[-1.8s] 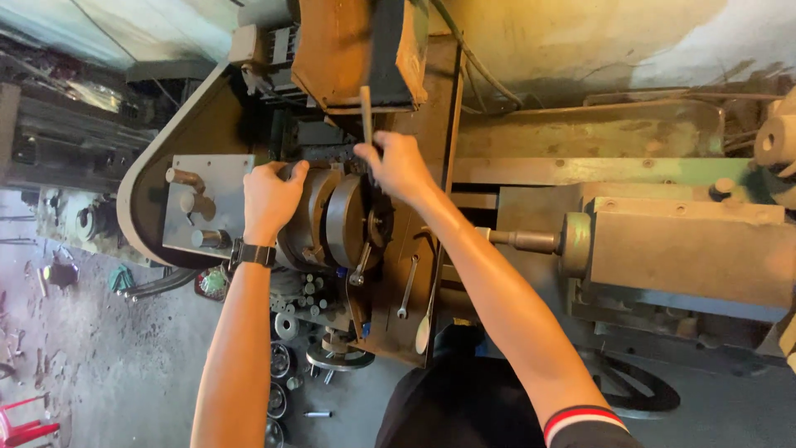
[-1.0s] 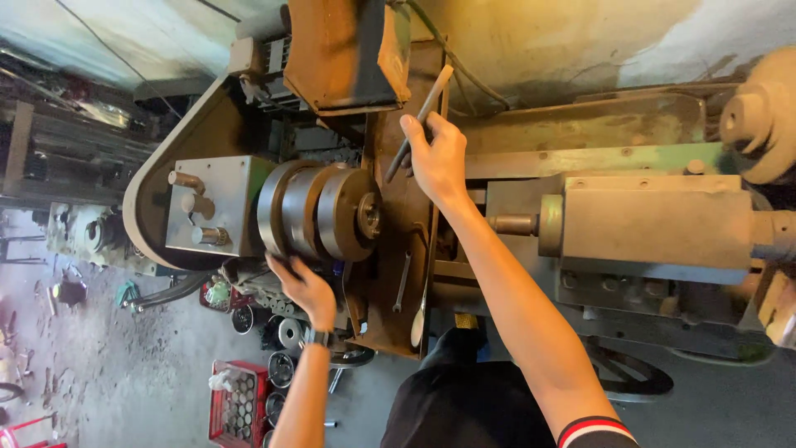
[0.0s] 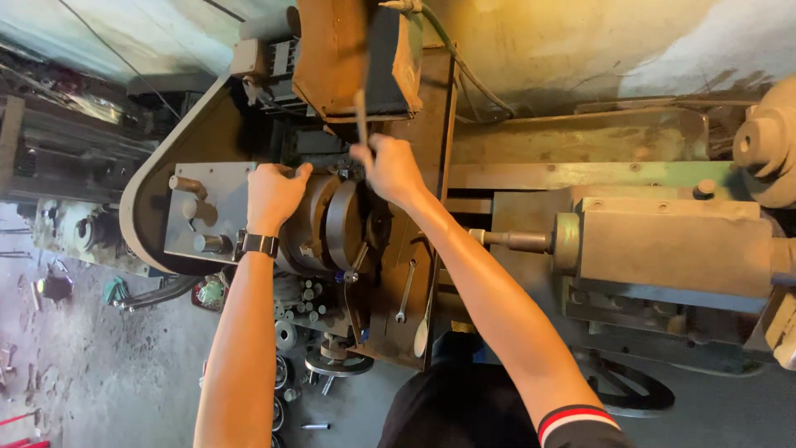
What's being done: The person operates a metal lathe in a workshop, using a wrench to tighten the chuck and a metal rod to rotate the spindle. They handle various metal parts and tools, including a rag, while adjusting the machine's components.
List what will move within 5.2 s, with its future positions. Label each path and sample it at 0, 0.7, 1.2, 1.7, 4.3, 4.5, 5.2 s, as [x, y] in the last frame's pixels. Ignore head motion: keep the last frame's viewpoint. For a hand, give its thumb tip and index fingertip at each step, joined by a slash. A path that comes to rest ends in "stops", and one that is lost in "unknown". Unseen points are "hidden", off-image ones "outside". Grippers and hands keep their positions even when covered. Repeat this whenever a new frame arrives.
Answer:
metal rod: [364, 137] [405, 291] [405, 305] [405, 320] [405, 320] [405, 320] [446, 347]
round lathe chuck: [326, 224] [343, 217] [326, 238] [326, 238] [326, 238] [326, 238] [365, 240]
large handwheel with black handle: [624, 386] [624, 386] [624, 386] [576, 391] [586, 398] outside outside
sliding grinding head with motor and switches: [672, 253] [672, 253] [672, 253] [613, 265] [538, 261] [536, 298] [536, 298]
left hand: [309, 166]/[290, 172] [284, 169]/[282, 169] [444, 397]/[444, 381] [588, 424]/[591, 390] [525, 435]/[526, 403] [400, 431]/[399, 412] [327, 194]/[317, 204]
right hand: [354, 142]/[369, 152] [423, 319]/[414, 312] [566, 402]/[563, 393] [576, 404]/[583, 397] outside/[627, 445] [504, 428]/[498, 404] [446, 352]/[440, 347]

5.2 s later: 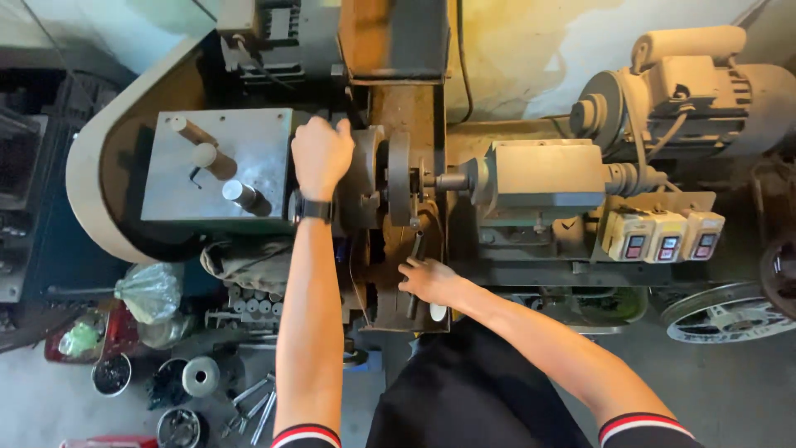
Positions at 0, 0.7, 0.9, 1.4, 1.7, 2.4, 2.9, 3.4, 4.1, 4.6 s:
metal rod: [415, 284] [429, 307] [406, 316] [417, 323] [603, 346] [650, 364] [511, 323] [553, 322] [595, 320] [446, 288]
round lathe chuck: [363, 177] [353, 187] [353, 187] [353, 187] [353, 187] [353, 187] [338, 185] [342, 165] [349, 169] [358, 176]
large handwheel with black handle: [566, 321] [566, 321] [566, 321] [566, 321] [566, 321] [566, 321] [566, 321] [554, 328] [544, 338] [544, 338]
sliding grinding head with motor and switches: [547, 177] [547, 177] [547, 177] [547, 177] [547, 177] [547, 177] [547, 177] [523, 181] [531, 185] [531, 185]
left hand: [347, 123]/[326, 136] [317, 351]/[294, 345] [309, 353]/[279, 357] [242, 347]/[241, 343] [447, 321]/[452, 305] [469, 294]/[483, 282] [325, 131]/[300, 139] [322, 111]/[303, 99] [332, 108]/[310, 118] [341, 245]/[319, 230]
right hand: [415, 289]/[408, 287] [423, 310]/[420, 309] [400, 322]/[399, 321] [412, 330]/[409, 330] [589, 338]/[589, 331] [641, 343]/[641, 342] [514, 323]/[504, 322] [617, 321]/[618, 336] [579, 326]/[578, 334] [434, 289]/[426, 291]

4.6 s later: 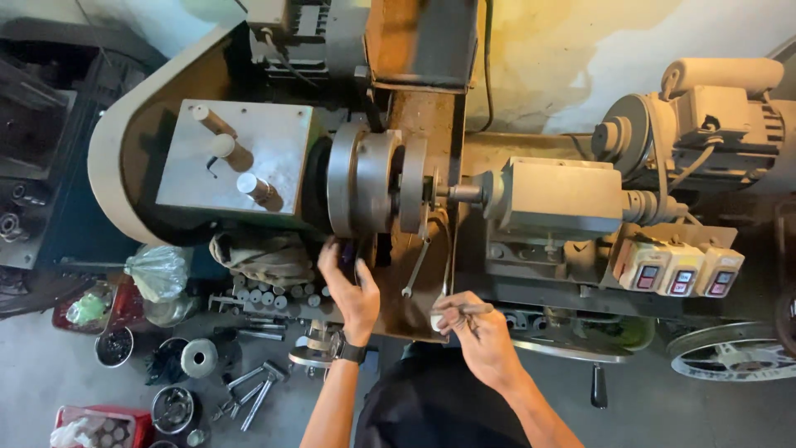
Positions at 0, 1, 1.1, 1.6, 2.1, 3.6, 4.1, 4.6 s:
metal rod: [460, 310] [395, 321] [399, 321] [423, 324] [448, 316] [415, 333] [440, 328] [429, 326]
round lathe chuck: [376, 182] [380, 186] [380, 186] [371, 193] [376, 183] [396, 185] [371, 193] [367, 200]
small chrome handwheel: [316, 356] [316, 358] [319, 357] [323, 385] stops
left hand: [354, 254]/[333, 238] [294, 340]/[273, 344] [284, 335]/[278, 339] [340, 196]/[328, 172] [354, 154]/[335, 143] [250, 327]/[252, 326] [361, 133]/[341, 135] [333, 304]/[313, 292]
right hand: [447, 309]/[439, 309] [389, 319]/[383, 322] [391, 320]/[385, 323] [416, 321]/[410, 325] [442, 313]/[434, 318] [407, 334]/[401, 336] [433, 325]/[426, 331] [419, 324]/[415, 327]

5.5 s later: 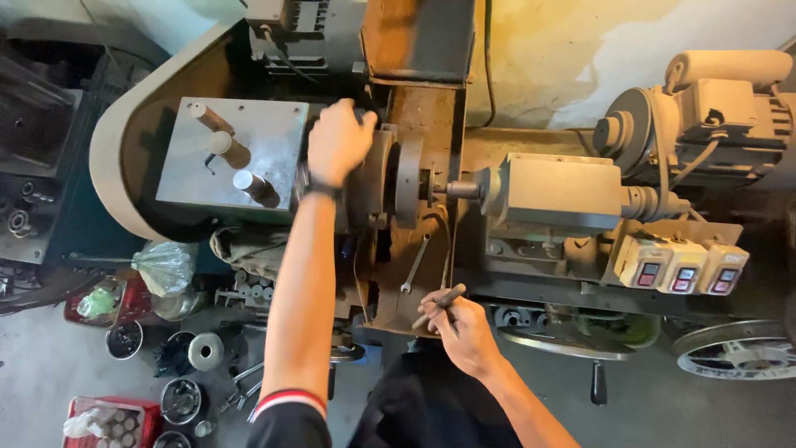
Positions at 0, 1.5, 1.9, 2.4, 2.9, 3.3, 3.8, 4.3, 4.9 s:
metal rod: [439, 306] [511, 123] [447, 90] [521, 122] [522, 124] [519, 124] [452, 124] [442, 98] [503, 112]
left hand: [370, 114]/[350, 107] [362, 110]/[340, 122] [364, 115]/[340, 127] [346, 170]/[320, 150] [359, 131]/[330, 111] [349, 238]/[313, 222] [353, 127]/[333, 137] [361, 123]/[335, 136] [351, 234]/[322, 216]
right hand: [428, 306]/[425, 307] [517, 120]/[496, 118] [440, 83]/[442, 87] [512, 110]/[511, 121] [514, 111]/[511, 125] [517, 108]/[510, 125] [462, 84]/[456, 103] [434, 82]/[438, 105] [494, 108]/[497, 115]

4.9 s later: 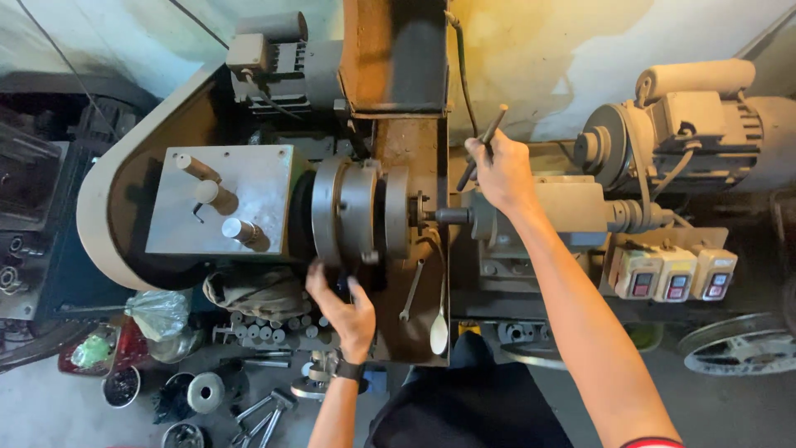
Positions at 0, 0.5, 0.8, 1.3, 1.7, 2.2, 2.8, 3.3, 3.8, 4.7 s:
metal rod: [483, 147] [492, 153] [537, 246] [406, 351] [416, 341] [502, 174] [508, 174] [513, 171] [500, 165] [430, 117]
round lathe chuck: [361, 212] [359, 220] [342, 221] [342, 221] [342, 221] [358, 217] [362, 211] [365, 206] stops
small chrome handwheel: [318, 387] [318, 387] [318, 387] [307, 389] [309, 387] [337, 400] stops
left hand: [346, 271]/[317, 256] [343, 239]/[314, 219] [282, 377]/[266, 372] [293, 381]/[276, 390] [284, 373]/[270, 392] [344, 157]/[324, 156] [351, 276]/[326, 260] [339, 212]/[310, 192] [339, 172]/[321, 160] [349, 158]/[325, 170]
right hand: [473, 144]/[477, 150] [484, 145]/[484, 152] [536, 233]/[524, 236] [403, 347]/[394, 354] [415, 337]/[406, 341] [500, 161]/[496, 171] [503, 160]/[495, 170] [509, 158]/[500, 171] [506, 143]/[497, 151] [414, 115]/[420, 128]

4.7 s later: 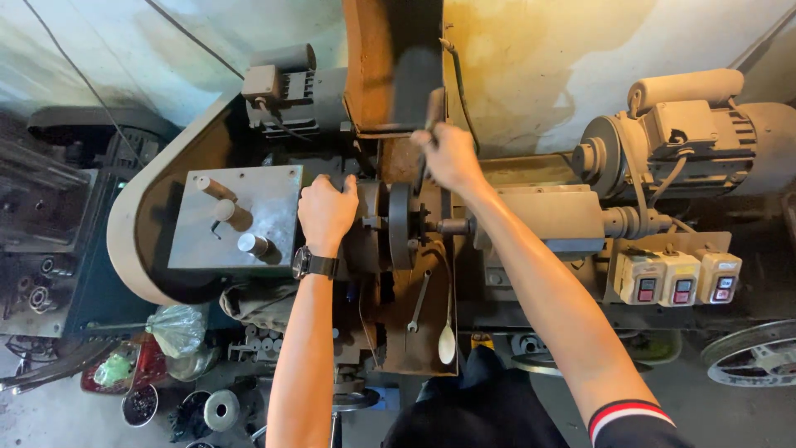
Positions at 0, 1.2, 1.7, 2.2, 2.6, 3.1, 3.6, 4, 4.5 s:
metal rod: [429, 137] [476, 159] [474, 158] [481, 157] [418, 329] [386, 355] [514, 165] [505, 158] [501, 163]
small chrome handwheel: [350, 399] [350, 399] [350, 399] [350, 399] [301, 402] [316, 391] [351, 397] stops
left hand: [351, 177]/[328, 188] [350, 270]/[319, 250] [343, 188]/[325, 184] [314, 370]/[291, 360] [296, 384]/[280, 396] [300, 379]/[277, 392] [362, 160]/[339, 158] [352, 204]/[330, 187] [361, 182]/[335, 164]
right hand: [414, 136]/[420, 147] [468, 151]/[471, 156] [469, 152]/[468, 157] [476, 148]/[477, 157] [415, 323]/[409, 327] [379, 355]/[373, 360] [522, 149]/[511, 159] [500, 147]/[497, 159] [497, 149]/[495, 163]

